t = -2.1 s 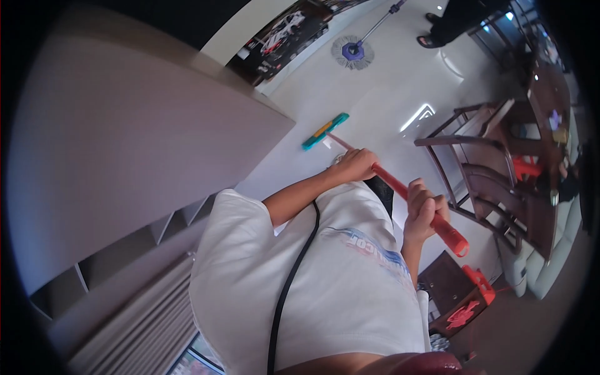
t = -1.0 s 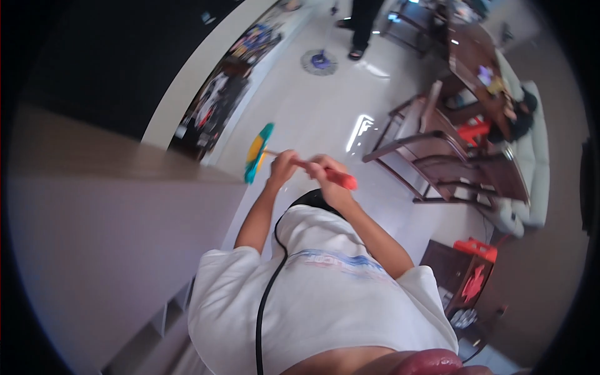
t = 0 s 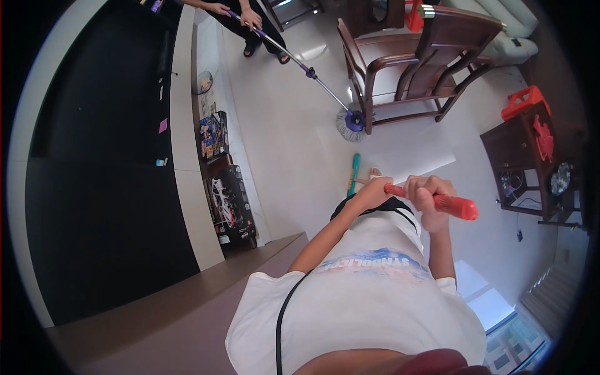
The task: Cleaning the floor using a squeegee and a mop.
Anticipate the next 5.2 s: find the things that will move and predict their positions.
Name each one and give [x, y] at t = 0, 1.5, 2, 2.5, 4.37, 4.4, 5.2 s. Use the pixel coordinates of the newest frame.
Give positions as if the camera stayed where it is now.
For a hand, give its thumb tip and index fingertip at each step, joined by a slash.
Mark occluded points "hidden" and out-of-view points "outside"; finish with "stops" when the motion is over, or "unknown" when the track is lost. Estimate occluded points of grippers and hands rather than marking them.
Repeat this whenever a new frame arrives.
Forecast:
red-handled broom with green head: [386, 188] [317, 81] [278, 121] [283, 86] [293, 18] [292, 19] [195, 105]
left hand: [390, 190]/[388, 191] [344, 95]/[342, 94] [293, 133]/[287, 137] [304, 98]/[301, 100] [311, 24]/[311, 25] [309, 26]/[309, 27] [215, 103]/[213, 105]
right hand: [416, 183]/[424, 197] [337, 16]/[340, 36] [289, 67]/[289, 71] [286, 24]/[287, 23] outside outside [163, 97]/[164, 97]

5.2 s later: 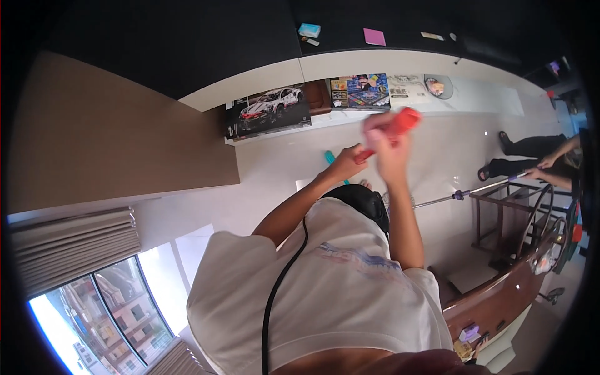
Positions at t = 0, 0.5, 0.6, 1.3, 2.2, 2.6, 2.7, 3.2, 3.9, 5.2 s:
red-handled broom with green head: [358, 157] [310, 154] [304, 160] [254, 171] [270, 100] [269, 104] [267, 101] [269, 95] [261, 97] [249, 130]
small dark lighter with gold top: [311, 41] [311, 41] [311, 41] [309, 47] [414, 324] [431, 312] [434, 307] [429, 286] [463, 215] [310, 28]
left hand: [370, 161]/[367, 156] [330, 152]/[330, 153] [319, 152]/[319, 153] [256, 168]/[259, 167] [276, 100]/[278, 99] [276, 104]/[277, 103] [274, 102]/[275, 102] [274, 95]/[276, 94] [267, 97]/[268, 96] [256, 129]/[259, 127]
right hand: [370, 134]/[372, 130] [299, 81]/[293, 95] [311, 63]/[314, 66] [311, 55]/[315, 53] [422, 334]/[417, 321] [434, 322]/[431, 309] [437, 317]/[435, 304] [432, 295]/[430, 284] [467, 229]/[459, 220] [343, 145]/[341, 148]

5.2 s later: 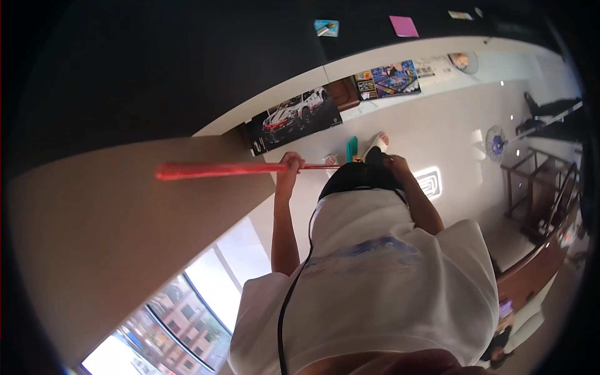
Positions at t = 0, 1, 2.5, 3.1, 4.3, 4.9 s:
red-handled broom with green head: [289, 167] [497, 196] [548, 204] [537, 234] [517, 234] [529, 216]
left hand: [296, 164]/[298, 161] [469, 185]/[471, 186] unknown
right hand: [383, 149]/[380, 150] [532, 226]/[522, 228] [551, 209]/[548, 211] [540, 243]/[537, 244] [537, 274]/[538, 273] [553, 253]/[552, 250]

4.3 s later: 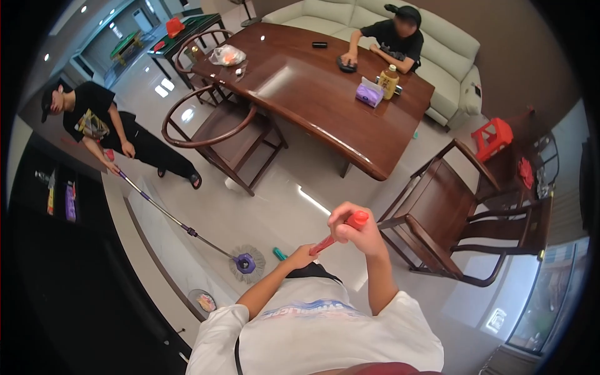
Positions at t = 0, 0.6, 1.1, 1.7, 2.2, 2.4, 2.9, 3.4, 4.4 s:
red-handled broom with green head: [314, 250] [281, 242] [271, 265] [264, 283] [257, 283] [258, 287] [245, 291] [212, 273] [195, 228]
left hand: [319, 254]/[318, 253] [289, 245]/[292, 238] [265, 298]/[265, 294] [266, 288]/[265, 285] [260, 284]/[260, 280] [258, 289]/[258, 285] [244, 292]/[244, 291] [247, 250]/[247, 249] [221, 231]/[223, 231]
right hand: [340, 227]/[336, 222] [283, 210]/[282, 217] [181, 299]/[144, 280] outside [145, 359]/[141, 365] [149, 289]/[159, 289] [165, 262]/[161, 274] [209, 332]/[188, 322] [184, 160]/[178, 180]

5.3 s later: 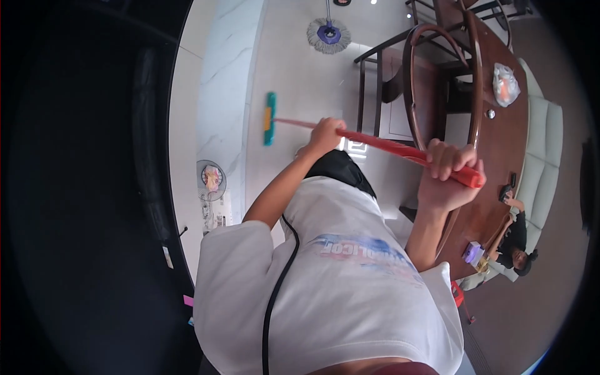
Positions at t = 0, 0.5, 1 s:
red-handled broom with green head: [339, 132] [407, 119] [326, 81]
left hand: [341, 130]/[342, 128] [385, 125]/[387, 122] [317, 96]/[319, 94]
right hand: [482, 160]/[458, 169] [522, 138]/[503, 129] [451, 48]/[424, 53]

